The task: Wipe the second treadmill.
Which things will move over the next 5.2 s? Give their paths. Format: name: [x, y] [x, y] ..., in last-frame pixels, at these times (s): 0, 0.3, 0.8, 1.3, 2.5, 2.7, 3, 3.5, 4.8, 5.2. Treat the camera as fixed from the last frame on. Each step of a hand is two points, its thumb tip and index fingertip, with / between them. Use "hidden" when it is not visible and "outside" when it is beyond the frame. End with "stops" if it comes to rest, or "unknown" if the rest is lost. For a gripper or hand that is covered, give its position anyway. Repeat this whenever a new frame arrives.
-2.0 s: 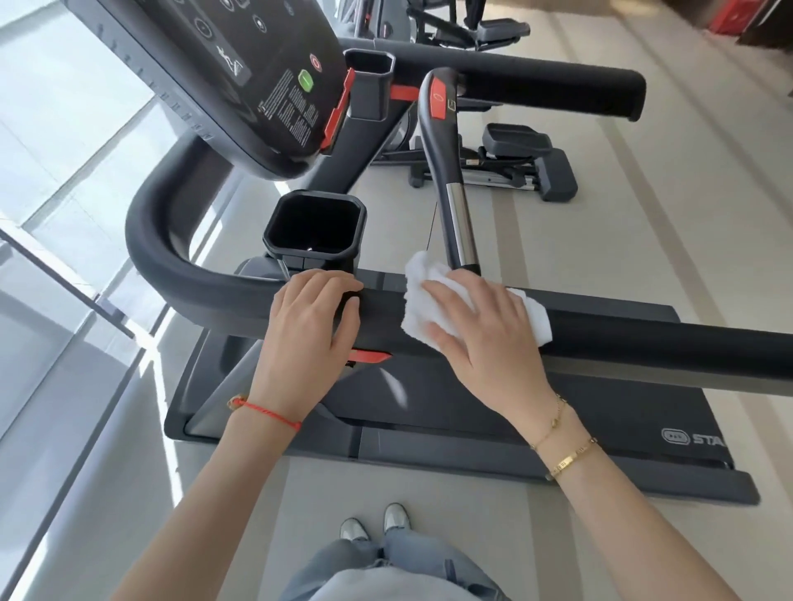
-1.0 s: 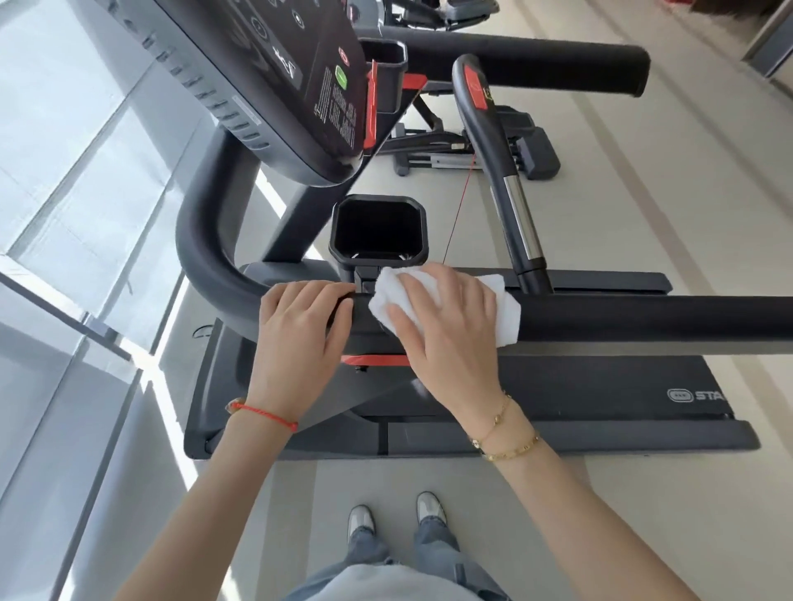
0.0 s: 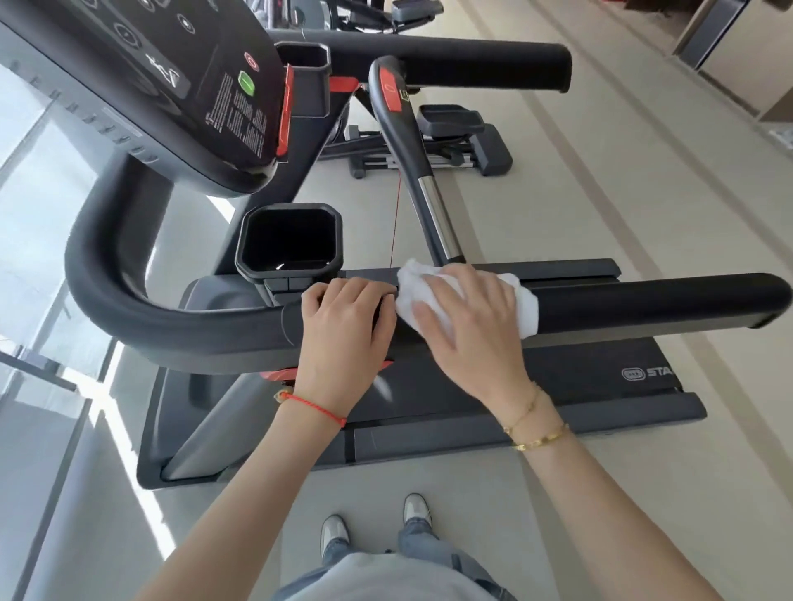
white cleaning cloth: [463, 301] [558, 292] [599, 286] [647, 288] [659, 289] [719, 282] [741, 264] [759, 265] [649, 287] [523, 297]
left hand: [378, 297]/[385, 300] [404, 290]/[410, 294] [448, 292]/[449, 293] [502, 290]/[499, 292] [575, 287]/[564, 285] [636, 286]/[617, 281] [694, 282]/[669, 282] [703, 280]/[680, 284] [581, 300]/[571, 288] [423, 318]/[422, 302]
right hand: [429, 298]/[431, 283] [528, 280]/[527, 275] [578, 270]/[573, 274] [624, 272]/[618, 272] [635, 283]/[624, 269] [699, 279]/[687, 266] [743, 259]/[752, 278] [766, 262]/[757, 276] [626, 301]/[607, 274] [495, 311]/[482, 281]

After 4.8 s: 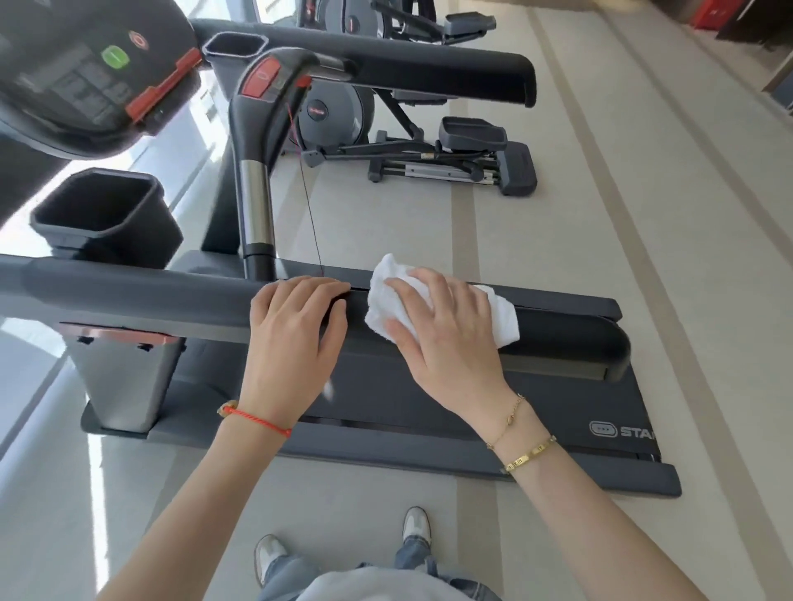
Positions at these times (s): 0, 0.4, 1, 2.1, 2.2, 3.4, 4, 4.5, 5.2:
white cleaning cloth: [436, 305] [279, 290] [110, 268] [117, 171] [102, 172] [154, 220] [106, 173] [110, 172] [94, 170]
left hand: [334, 303]/[341, 290] [146, 290]/[162, 275] outside/[18, 255] [54, 189]/[65, 171] [54, 187]/[68, 173] [52, 191]/[70, 171] [51, 188]/[65, 184] stops
right hand: [397, 315]/[398, 284] [235, 298]/[248, 267] [53, 273]/[94, 251] [110, 176]/[109, 157] [94, 175]/[92, 157] [135, 217]/[181, 199] [116, 182]/[91, 149] [121, 183]/[96, 150] [94, 172]/[82, 146]

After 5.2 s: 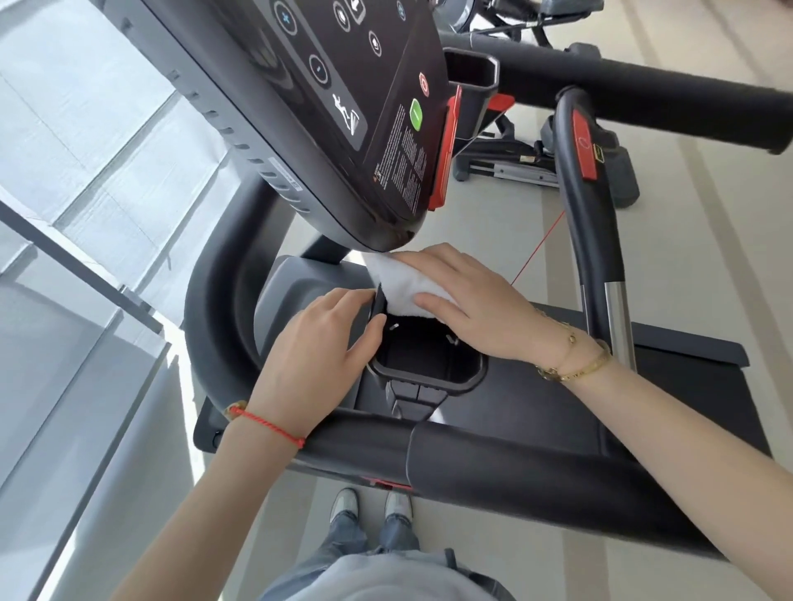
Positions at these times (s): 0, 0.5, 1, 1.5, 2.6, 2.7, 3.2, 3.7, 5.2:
white cleaning cloth: [413, 284] [475, 306] [462, 379] [451, 357] [434, 285] [474, 297] [463, 292] [480, 335] [405, 282]
left hand: [381, 316]/[374, 293] [382, 318]/[377, 278] [358, 326]/[373, 296] [360, 333]/[373, 302] [386, 317]/[377, 278] [387, 315]/[378, 275] [387, 315]/[378, 276] [388, 315]/[381, 274] [389, 316]/[381, 281]
right hand: [418, 289]/[396, 249] [466, 293]/[476, 262] [420, 401]/[416, 351] [420, 387]/[422, 365] [435, 292]/[428, 256] [465, 299]/[458, 266] [458, 292]/[449, 260] [464, 341]/[484, 291] [406, 279]/[394, 247]

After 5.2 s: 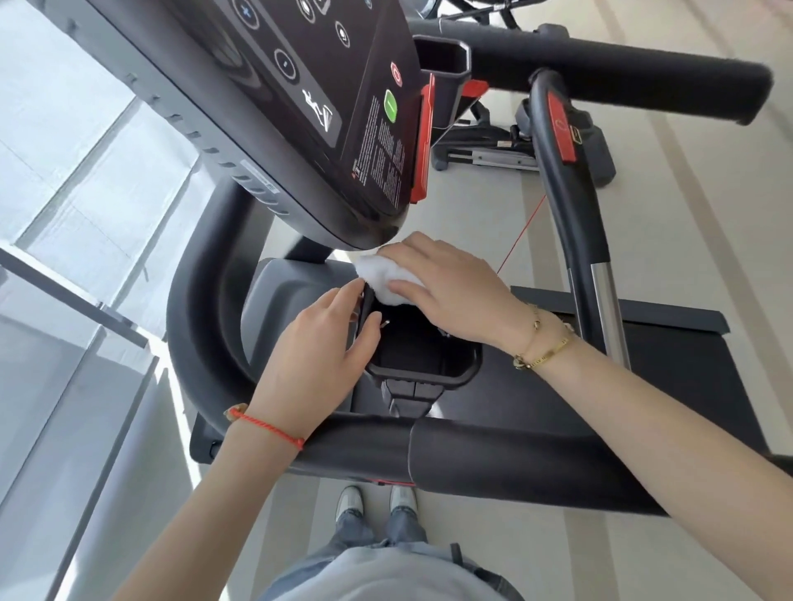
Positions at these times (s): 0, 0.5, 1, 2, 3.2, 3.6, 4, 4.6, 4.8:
white cleaning cloth: [392, 278] [410, 277] [469, 304] [442, 283] [429, 359] [428, 358] [448, 433] [545, 464] [610, 476]
left hand: [378, 313]/[367, 279] [379, 310]/[368, 269] [378, 313]/[369, 276] [376, 313]/[368, 273] [318, 356]/[331, 327] [323, 362]/[340, 336] [339, 397]/[356, 362] [440, 447]/[449, 414] [493, 460]/[497, 431]
right hand: [392, 275]/[378, 243] [415, 277]/[401, 247] [455, 290]/[471, 271] [431, 279]/[429, 258] [379, 380]/[391, 358] [392, 367]/[399, 367] [410, 462]/[414, 419] [495, 477]/[511, 418] [568, 486]/[577, 426]

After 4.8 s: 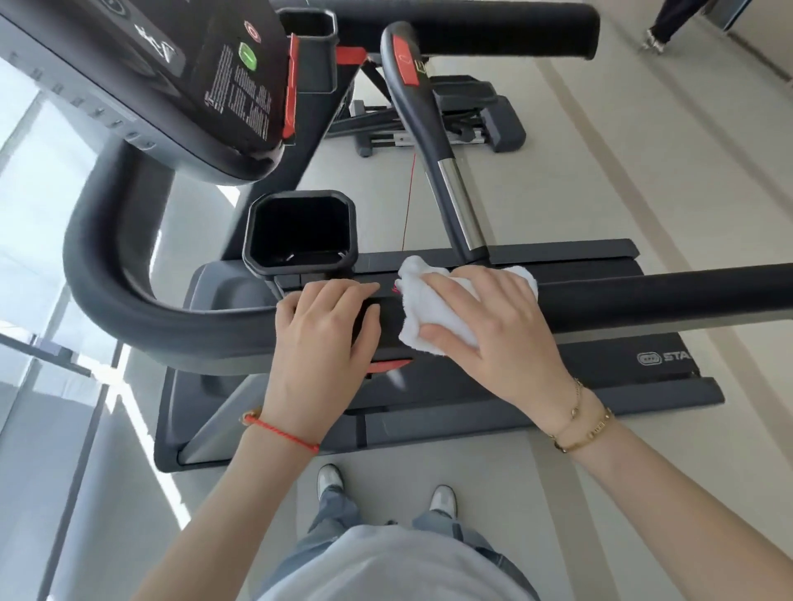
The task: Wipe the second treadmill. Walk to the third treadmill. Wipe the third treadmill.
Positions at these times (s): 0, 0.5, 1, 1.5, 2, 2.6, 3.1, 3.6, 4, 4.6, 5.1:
white cleaning cloth: [458, 304] [605, 291] [753, 311] outside outside outside hidden hidden hidden hidden hidden
left hand: [365, 310]/[370, 293] [500, 301]/[495, 283] [621, 293]/[621, 274] [697, 342]/[708, 331] [779, 457]/outside outside outside unknown
right hand: [424, 315]/[434, 276] [584, 301]/[573, 268] [743, 310]/[748, 280] outside outside outside unknown

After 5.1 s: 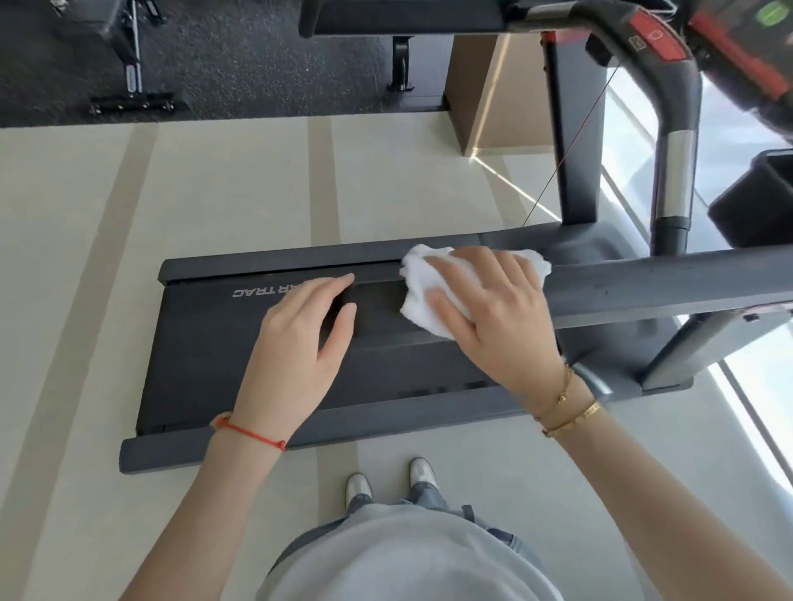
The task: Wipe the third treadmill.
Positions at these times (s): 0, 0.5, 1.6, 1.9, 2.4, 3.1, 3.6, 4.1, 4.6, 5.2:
white cleaning cloth: [463, 288] [486, 280] [608, 280] [707, 265] [730, 266] [757, 268] outside outside [776, 259] [676, 272]
left hand: [345, 307]/[350, 278] [340, 310]/[347, 280] [542, 277]/[543, 278] [589, 273]/[578, 267] [626, 271]/[609, 264] [666, 270]/[651, 261] [767, 260]/[748, 252] [745, 261]/[724, 257] [645, 262]/[626, 263] [600, 272]/[592, 266]
right hand: [442, 279]/[439, 264] [466, 267]/[466, 269] [587, 283]/[573, 255] [689, 248]/[676, 252] [708, 254]/[695, 252] [736, 261]/[718, 242] outside outside/[771, 238] [755, 250]/[736, 243] [655, 276]/[638, 249]

